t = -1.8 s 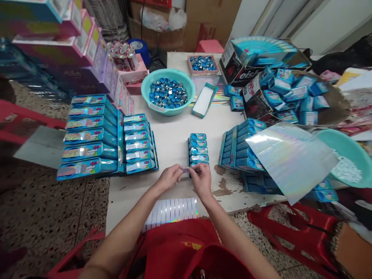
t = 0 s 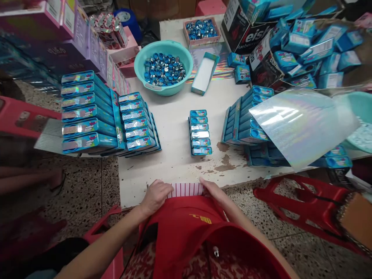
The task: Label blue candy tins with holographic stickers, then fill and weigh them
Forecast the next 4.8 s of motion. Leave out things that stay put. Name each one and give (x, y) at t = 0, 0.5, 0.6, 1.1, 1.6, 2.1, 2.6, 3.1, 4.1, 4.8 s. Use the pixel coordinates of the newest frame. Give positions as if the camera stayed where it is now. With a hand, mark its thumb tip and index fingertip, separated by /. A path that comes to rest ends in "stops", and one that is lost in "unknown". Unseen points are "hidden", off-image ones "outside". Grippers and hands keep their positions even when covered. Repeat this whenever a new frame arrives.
holographic sticker strip sheet: (184, 190) (174, 198) (175, 197) (176, 184) (178, 182) (178, 183) (172, 185) (167, 184) (175, 190) (183, 188)
right hand: (199, 178)/(201, 188) (204, 202)/(202, 204) (207, 197)/(201, 194) (200, 173)/(201, 167) (202, 173)/(202, 169) (202, 168)/(203, 173) (181, 169)/(182, 169) (171, 170)/(172, 166) (198, 177)/(196, 173) (205, 177)/(204, 182)

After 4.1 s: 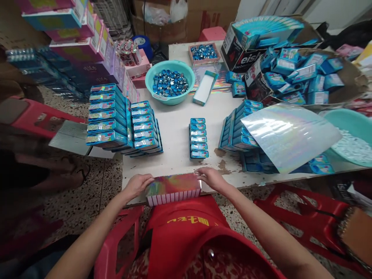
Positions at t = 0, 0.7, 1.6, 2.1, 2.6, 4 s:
holographic sticker strip sheet: (174, 189) (182, 188) (179, 182) (177, 179) (180, 177) (177, 179)
left hand: (154, 179)/(149, 186) (176, 174)/(177, 169) (196, 174)/(195, 178) (202, 176)/(203, 173) (191, 131)/(194, 130) (189, 172)/(189, 176)
right hand: (196, 178)/(193, 175) (202, 179)/(201, 184) (202, 185)/(198, 176) (207, 177)/(209, 181) (200, 131)/(202, 133) (196, 177)/(194, 171)

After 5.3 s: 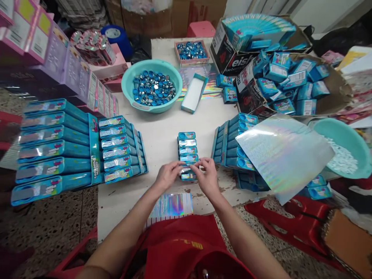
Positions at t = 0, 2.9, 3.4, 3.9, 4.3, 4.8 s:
tray of six blue candy tins: (234, 143) (234, 143) (234, 141) (215, 154) stops
left hand: (184, 165)/(185, 166) (204, 152)/(200, 145) (234, 109)/(236, 120) (184, 142)/(185, 147) (178, 203)/(178, 199) (177, 196)/(177, 199)
right hand: (193, 164)/(195, 167) (269, 196)/(245, 189) unknown

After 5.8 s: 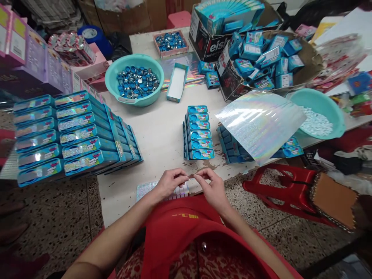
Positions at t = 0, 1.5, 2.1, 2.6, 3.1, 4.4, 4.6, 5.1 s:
left hand: (189, 177)/(188, 181) (167, 180)/(169, 182) (170, 177)/(172, 174) (188, 146)/(190, 146) (199, 156)/(190, 140) (163, 178)/(165, 178) (174, 185)/(175, 188) (191, 133)/(191, 130)
right hand: (196, 174)/(197, 178) (172, 183)/(170, 178) (176, 184)/(178, 187) (201, 147)/(203, 148) (203, 140)/(212, 137) (171, 186)/(172, 188) (178, 181)/(179, 183) (202, 132)/(204, 134)

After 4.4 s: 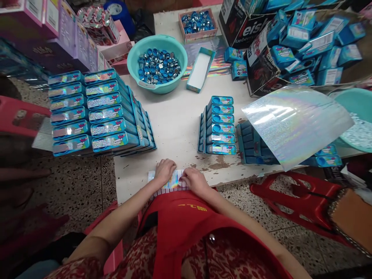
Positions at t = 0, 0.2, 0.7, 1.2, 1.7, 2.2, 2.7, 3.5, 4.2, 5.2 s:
left hand: (175, 167)/(176, 168) (188, 175)/(188, 178) (213, 124)/(213, 122) (208, 143)/(204, 133) (168, 172)/(169, 174) (168, 169)/(169, 172) (191, 163)/(189, 169) (215, 125)/(209, 114) (164, 172)/(165, 175) (183, 166)/(181, 172)
right hand: (183, 176)/(183, 177) (192, 172)/(194, 174) (224, 125)/(227, 127) (235, 123)/(239, 120) (181, 170)/(177, 167) (176, 176)/(175, 175) (199, 160)/(202, 164) (224, 113)/(231, 112) (175, 171)/(172, 167) (189, 159)/(189, 162)

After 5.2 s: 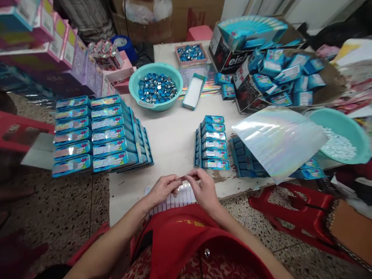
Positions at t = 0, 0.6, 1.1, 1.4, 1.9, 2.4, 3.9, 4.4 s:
holographic sticker strip sheet: (171, 198) (171, 198) (171, 198) (165, 200) (164, 200) (164, 201) (175, 197) (175, 197)
tray of six blue candy tins: (213, 143) (213, 143) (213, 143) (213, 143) (213, 143) (213, 143) (212, 146) (201, 153)
left hand: (181, 182)/(179, 188) (206, 125)/(205, 122) (196, 146)/(195, 142) (158, 196)/(158, 192) (157, 187)/(158, 189) (165, 182)/(169, 179) unknown
right hand: (187, 174)/(186, 178) (218, 123)/(219, 124) (226, 125)/(226, 121) (181, 180)/(177, 177) (165, 196)/(161, 190) (169, 190)/(169, 192) (216, 123)/(213, 123) (210, 138)/(200, 129)

